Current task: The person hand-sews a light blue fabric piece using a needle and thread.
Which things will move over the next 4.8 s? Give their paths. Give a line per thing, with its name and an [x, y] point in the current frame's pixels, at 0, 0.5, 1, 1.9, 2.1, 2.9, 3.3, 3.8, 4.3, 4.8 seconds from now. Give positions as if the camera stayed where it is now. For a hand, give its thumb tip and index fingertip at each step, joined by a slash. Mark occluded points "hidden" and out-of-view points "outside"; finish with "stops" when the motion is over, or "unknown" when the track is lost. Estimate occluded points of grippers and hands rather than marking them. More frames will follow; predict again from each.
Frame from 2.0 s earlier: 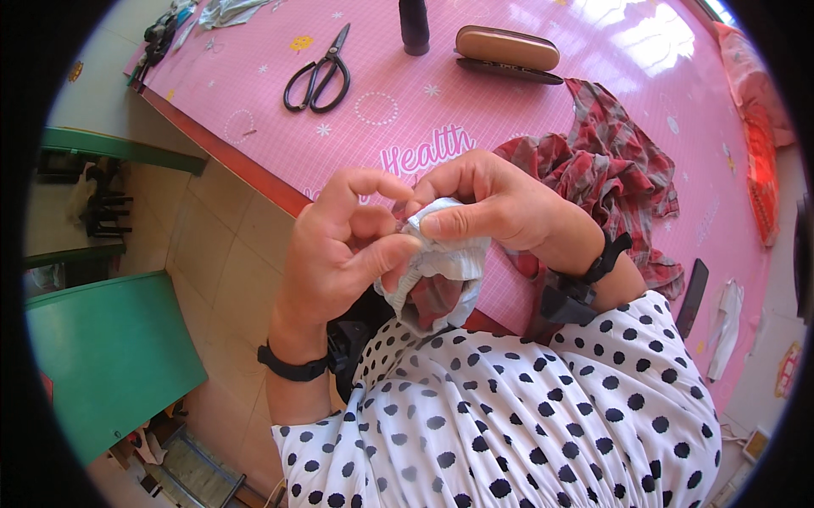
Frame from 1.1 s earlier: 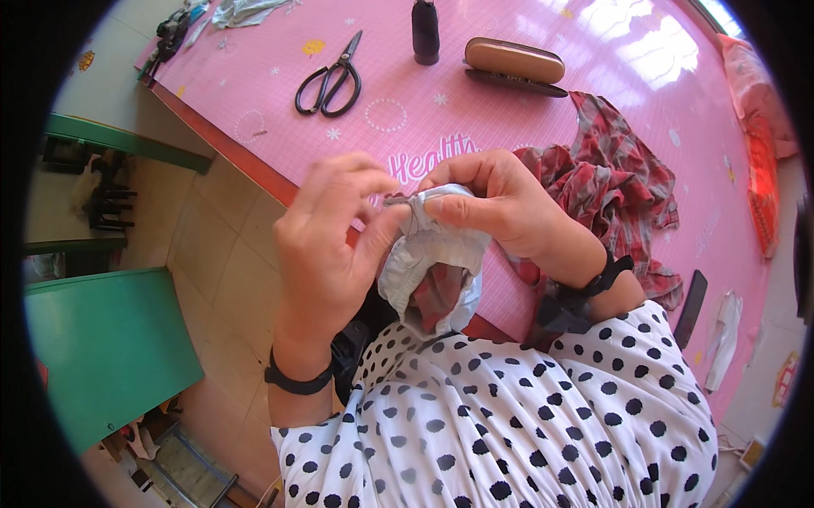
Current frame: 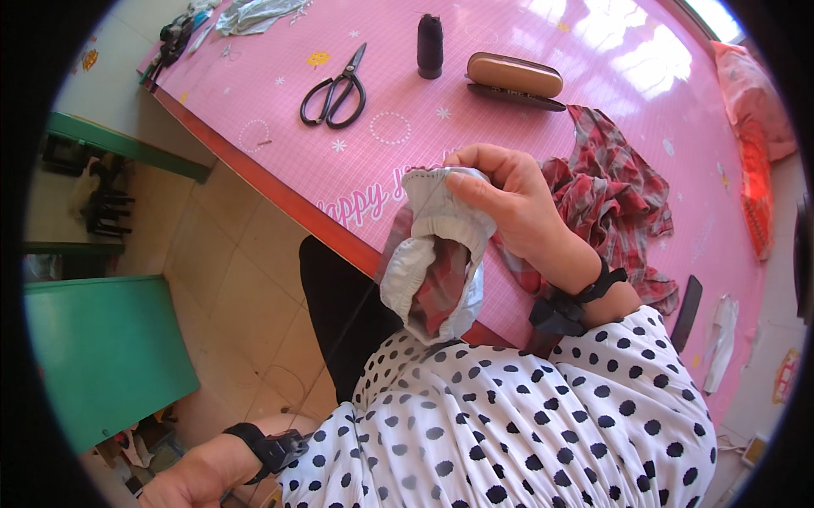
light blue fabric piece with red plaid lining: [435, 251] [432, 272] [435, 269] [445, 265] [445, 265] [448, 265] [451, 266] [448, 265] [444, 266] [442, 271]
sewing needle with black thread: [140, 498] [411, 224] [418, 221] [422, 226] [424, 226] [427, 226] [432, 218] stops
left hand: outside [413, 238]/[404, 204] [410, 230]/[400, 216] [404, 244]/[411, 224] [401, 241]/[411, 223] [416, 242]/[418, 201] [418, 238]/[425, 201] [421, 231]/[420, 208] [426, 229]/[412, 201] [433, 227]/[405, 192]
right hand: [458, 181]/[445, 178] [444, 236]/[435, 224] [440, 233]/[433, 221] [446, 218]/[438, 208] [446, 218]/[438, 207] [445, 214]/[448, 202] [449, 210]/[456, 201] [449, 214]/[454, 204] [451, 216]/[455, 205] [446, 233]/[450, 217]

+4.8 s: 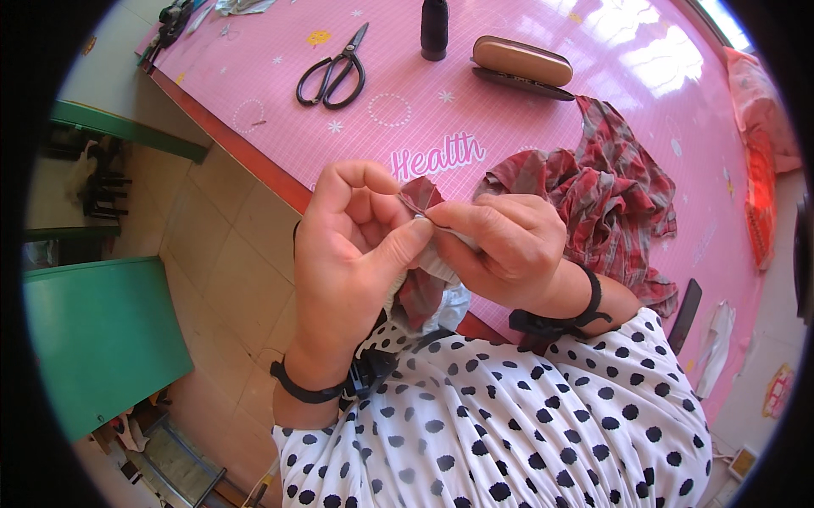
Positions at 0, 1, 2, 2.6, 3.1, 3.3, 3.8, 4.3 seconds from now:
light blue fabric piece with red plaid lining: [432, 269] [424, 269] [407, 278] [410, 271] [412, 266] [423, 289] [430, 275] [437, 272]
sewing needle with black thread: [416, 212] [177, 155] [374, 235] [381, 267] [384, 267] [388, 250] [418, 236] [417, 225]
left hand: [424, 221]/[393, 182] [160, 165]/[171, 156] [376, 264]/[387, 246] [392, 299]/[401, 277] [384, 302]/[401, 276] [391, 284]/[405, 260] [395, 226]/[407, 215] [404, 224]/[406, 216]
right hand: [438, 227]/[442, 211] [432, 238]/[425, 219] [439, 296]/[429, 280] [446, 298]/[439, 287] [444, 299]/[438, 286] [441, 296]/[432, 283] [435, 263]/[428, 246] [425, 247]/[417, 233]

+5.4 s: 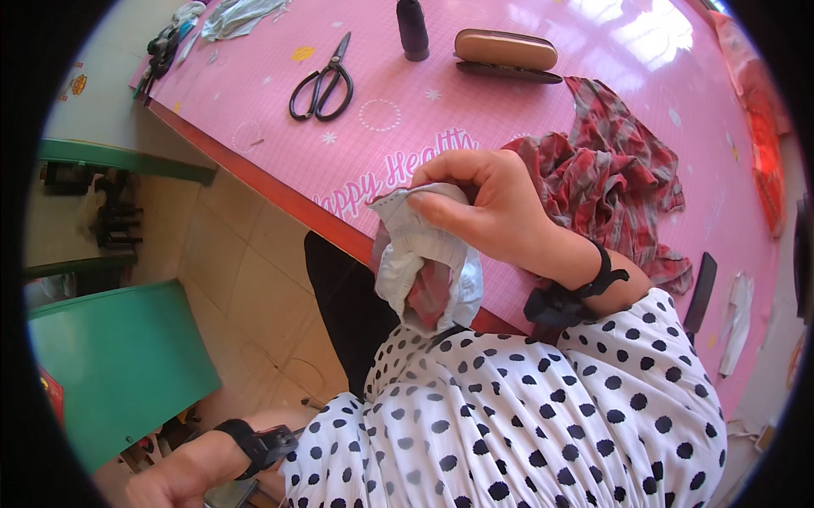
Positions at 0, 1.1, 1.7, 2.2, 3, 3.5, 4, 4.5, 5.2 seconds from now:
light blue fabric piece with red plaid lining: [427, 258] [412, 264] [417, 266] [419, 253] [422, 253] [424, 255] [425, 256] [427, 258] [434, 257]
sewing needle with black thread: [132, 483] hidden hidden [369, 228] [395, 210] [386, 220] [395, 218] [400, 226] [403, 230]
right hand: [421, 203]/[419, 192] [415, 255]/[430, 236] [415, 258]/[403, 231] [421, 211]/[413, 200] unknown

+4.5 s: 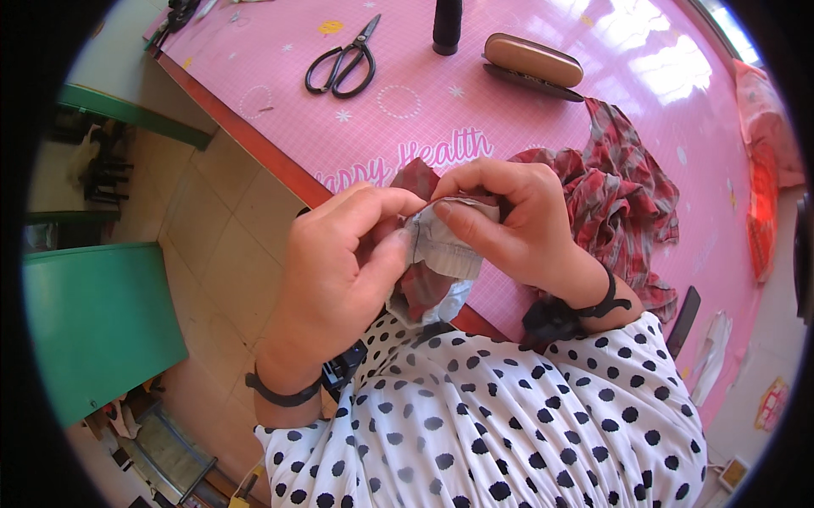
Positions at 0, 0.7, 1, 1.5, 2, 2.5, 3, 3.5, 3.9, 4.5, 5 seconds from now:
sewing needle with black thread: [412, 218] [415, 222] [415, 222] [417, 200] [416, 205] [417, 217] [421, 221] [418, 217] [412, 205] [418, 200] [422, 215]
left hand: [396, 237]/[409, 211] [396, 240]/[419, 220] [395, 237]/[415, 218] [401, 213]/[416, 194] [405, 222]/[417, 201] [405, 231]/[420, 210] [405, 239]/[421, 218] [402, 233]/[416, 217] [398, 219]/[412, 204] [406, 214]/[416, 200] [404, 229]/[422, 209]

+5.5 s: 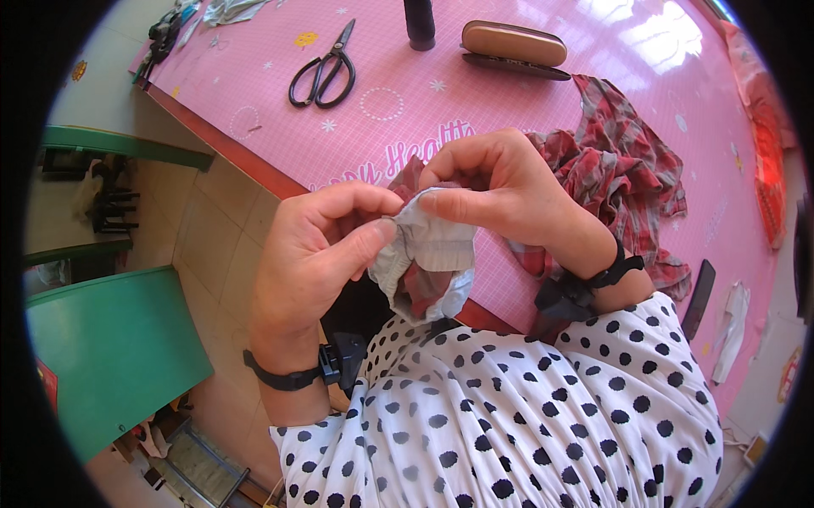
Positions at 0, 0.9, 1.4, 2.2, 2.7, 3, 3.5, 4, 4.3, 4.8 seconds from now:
sewing needle with black thread: [399, 215] [398, 203] [402, 218] [404, 217] [397, 205] [405, 199] [401, 213] [402, 215] [401, 215] [397, 200]
left hand: [389, 228]/[398, 212] [391, 217]/[399, 199] [385, 231]/[403, 211] [387, 230]/[404, 214] [381, 219]/[392, 204] [391, 208]/[398, 194] [384, 227]/[401, 209] [385, 225]/[403, 212] [383, 228]/[403, 211] [396, 209]/[366, 193]

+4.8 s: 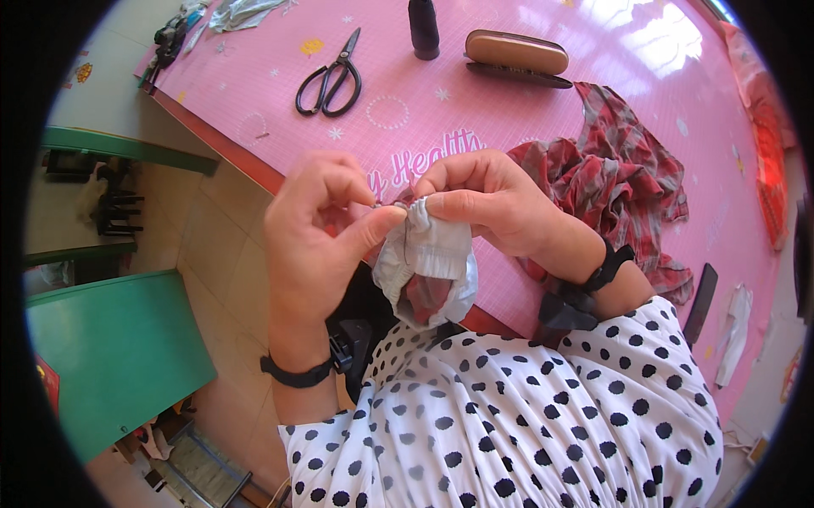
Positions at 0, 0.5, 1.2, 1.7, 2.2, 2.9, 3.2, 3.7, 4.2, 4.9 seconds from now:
light blue fabric piece with red plaid lining: [426, 260] [425, 239] [424, 253] [418, 267] [417, 258] [395, 262] [382, 270] [364, 278] [383, 295] [409, 321]
sewing needle with black thread: [404, 208] [444, 261] [149, 481] hidden hidden hidden hidden hidden hidden hidden
left hand: [404, 216]/[374, 201] [457, 323]/[470, 332] outside [385, 220]/[399, 210] [395, 217]/[399, 201] [366, 247]/[357, 239] [352, 270]/[340, 260] [357, 301]/[335, 276] [377, 329]/[369, 311] [400, 355]/[381, 338]
right hand: [427, 205]/[414, 210] [423, 201]/[413, 204] [437, 181]/[426, 182] [440, 214]/[421, 213] [432, 204]/[419, 208] [427, 219]/[410, 195] [407, 248]/[393, 222] [405, 289]/[411, 270] [417, 303]/[417, 275] [473, 328]/[492, 308]

